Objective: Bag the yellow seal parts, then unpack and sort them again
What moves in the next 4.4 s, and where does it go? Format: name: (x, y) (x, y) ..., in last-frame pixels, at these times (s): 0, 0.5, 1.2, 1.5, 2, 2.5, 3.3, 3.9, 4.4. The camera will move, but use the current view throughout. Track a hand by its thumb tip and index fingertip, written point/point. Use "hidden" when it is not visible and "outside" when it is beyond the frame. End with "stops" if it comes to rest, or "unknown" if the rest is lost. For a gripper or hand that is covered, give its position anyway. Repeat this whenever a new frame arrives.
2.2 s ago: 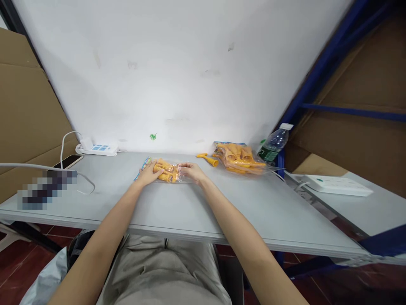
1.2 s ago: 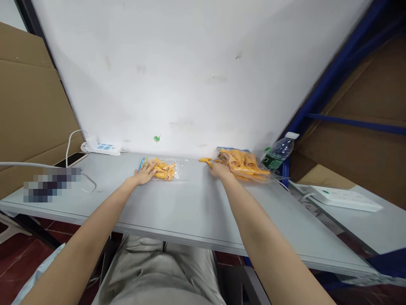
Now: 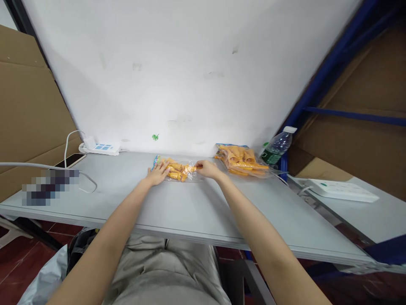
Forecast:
clear plastic bag with colorful header: (176, 170) (173, 170) (170, 171) (169, 173) (162, 172) (173, 176) (175, 184) stops
yellow T-shaped seal part: (192, 169) (181, 169) hidden hidden hidden hidden hidden hidden hidden
bunch of yellow seal parts: (174, 171) (174, 172) (172, 172) (171, 174) (164, 173) (173, 176) (176, 183) (175, 187) (175, 187)
left hand: (169, 168)/(168, 162) (167, 165)/(167, 158) (167, 166)/(170, 166) (163, 164)/(166, 160) (155, 166)/(158, 159) (161, 165)/(164, 167) (170, 164)/(166, 167) (167, 163)/(165, 163) (164, 166)/(163, 167)
right hand: (198, 171)/(195, 170) (184, 172)/(183, 170) (183, 168)/(183, 165) (184, 171)/(181, 168) (176, 173)/(178, 176) (195, 167)/(194, 167) (192, 166)/(193, 169) (190, 167)/(191, 167) (193, 170)/(191, 170)

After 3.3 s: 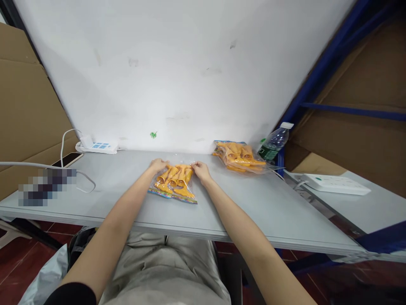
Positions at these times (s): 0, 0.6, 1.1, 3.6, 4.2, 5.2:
clear plastic bag with colorful header: (174, 181) (173, 184) (174, 184) (243, 151) (246, 150) (246, 150)
bunch of yellow seal parts: (174, 180) (173, 184) (174, 184) (236, 148) (240, 147) (240, 147)
left hand: (168, 161)/(164, 165) (166, 160)/(163, 161) (162, 164)/(161, 164) (138, 160)/(139, 157) (101, 163)/(90, 155) (94, 164)/(84, 160)
right hand: (190, 164)/(191, 167) (188, 164)/(189, 165) (191, 167)/(189, 167) (249, 147)/(267, 144) (216, 155)/(218, 140) (195, 174)/(189, 164)

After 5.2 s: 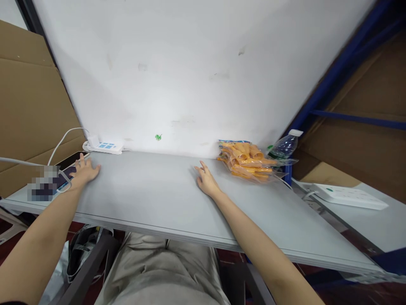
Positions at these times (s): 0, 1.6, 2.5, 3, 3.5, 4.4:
clear plastic bag with colorful header: (252, 157) (252, 157) (253, 157) (248, 153) (184, 153) (184, 169)
bunch of yellow seal parts: (246, 153) (246, 153) (250, 157) (243, 153) (181, 152) (183, 167)
left hand: (100, 164)/(91, 159) (162, 172)/(167, 170) (162, 172)/(167, 171) (163, 173)/(167, 171) (161, 172)/(160, 161) (165, 172)/(166, 172)
right hand: (199, 178)/(193, 168) (212, 161)/(208, 154) (229, 152)/(238, 144) (226, 149)/(236, 144) (188, 151)/(183, 150) (184, 181)/(183, 164)

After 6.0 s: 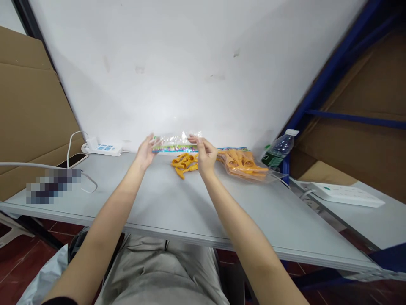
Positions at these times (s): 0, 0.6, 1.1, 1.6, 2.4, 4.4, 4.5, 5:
clear plastic bag with colorful header: (177, 145) (177, 168) (175, 166) (174, 171) (180, 166) (103, 144) stops
left hand: (155, 132)/(155, 137) (170, 168)/(169, 159) (163, 157)/(161, 163) (158, 153)/(158, 160) (165, 156)/(163, 165) (117, 161)/(110, 159) (120, 160)/(111, 160) (109, 162)/(108, 159)
right hand: (199, 138)/(189, 143) (189, 159)/(189, 160) (190, 158)/(193, 162) (190, 156)/(191, 166) (203, 153)/(198, 162) (192, 158)/(191, 162) (192, 158)/(191, 162) (191, 160)/(190, 166)

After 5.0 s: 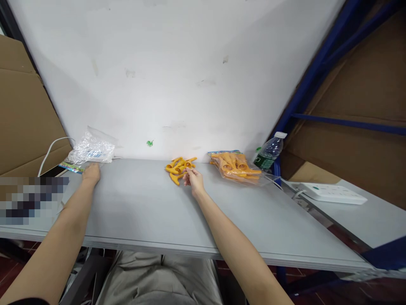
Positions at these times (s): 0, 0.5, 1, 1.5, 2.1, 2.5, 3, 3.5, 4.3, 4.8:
clear plastic bag with colorful header: (91, 151) (86, 167) stops
clear plastic bag with colorful header: (235, 164) (235, 164) (235, 164) (235, 164) (235, 165) (233, 166) (229, 164) (199, 154) (154, 168) (153, 169)
bunch of yellow seal parts: (233, 163) (233, 163) (233, 163) (233, 163) (233, 164) (231, 164) (230, 163) (198, 153) (154, 167) (153, 168)
left hand: (98, 170)/(98, 167) (105, 169)/(101, 166) (106, 169)/(100, 166) (107, 170)/(99, 165) (107, 169)/(99, 164) (109, 168)/(102, 163) (105, 169)/(104, 163) (134, 164)/(135, 158) (144, 162)/(147, 159) (140, 163)/(144, 164)
right hand: (185, 165)/(184, 171) (174, 178)/(174, 176) (187, 178)/(182, 173) (194, 167)/(193, 167) (226, 165)/(214, 166) (228, 166)/(215, 165) (221, 151)/(209, 154) (200, 138)/(190, 150) (170, 165)/(169, 165) (162, 174)/(161, 176)

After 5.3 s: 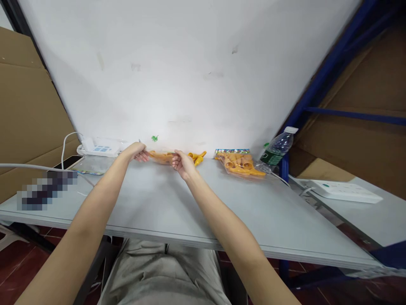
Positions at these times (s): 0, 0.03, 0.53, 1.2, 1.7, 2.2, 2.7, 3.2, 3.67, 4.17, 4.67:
clear plastic bag with colorful header: (160, 156) (161, 154) (161, 146) (169, 123) (181, 142) (182, 150) (183, 157) (180, 164) (178, 167) (175, 165) (174, 171)
bunch of yellow seal parts: (161, 158) (162, 158) (164, 160) (163, 162) (168, 165) (168, 163) (165, 166) stops
right hand: (173, 149)/(174, 153) (173, 148)/(174, 152) (177, 132)/(176, 135) (197, 110)/(193, 116) (198, 144)/(197, 148) unknown

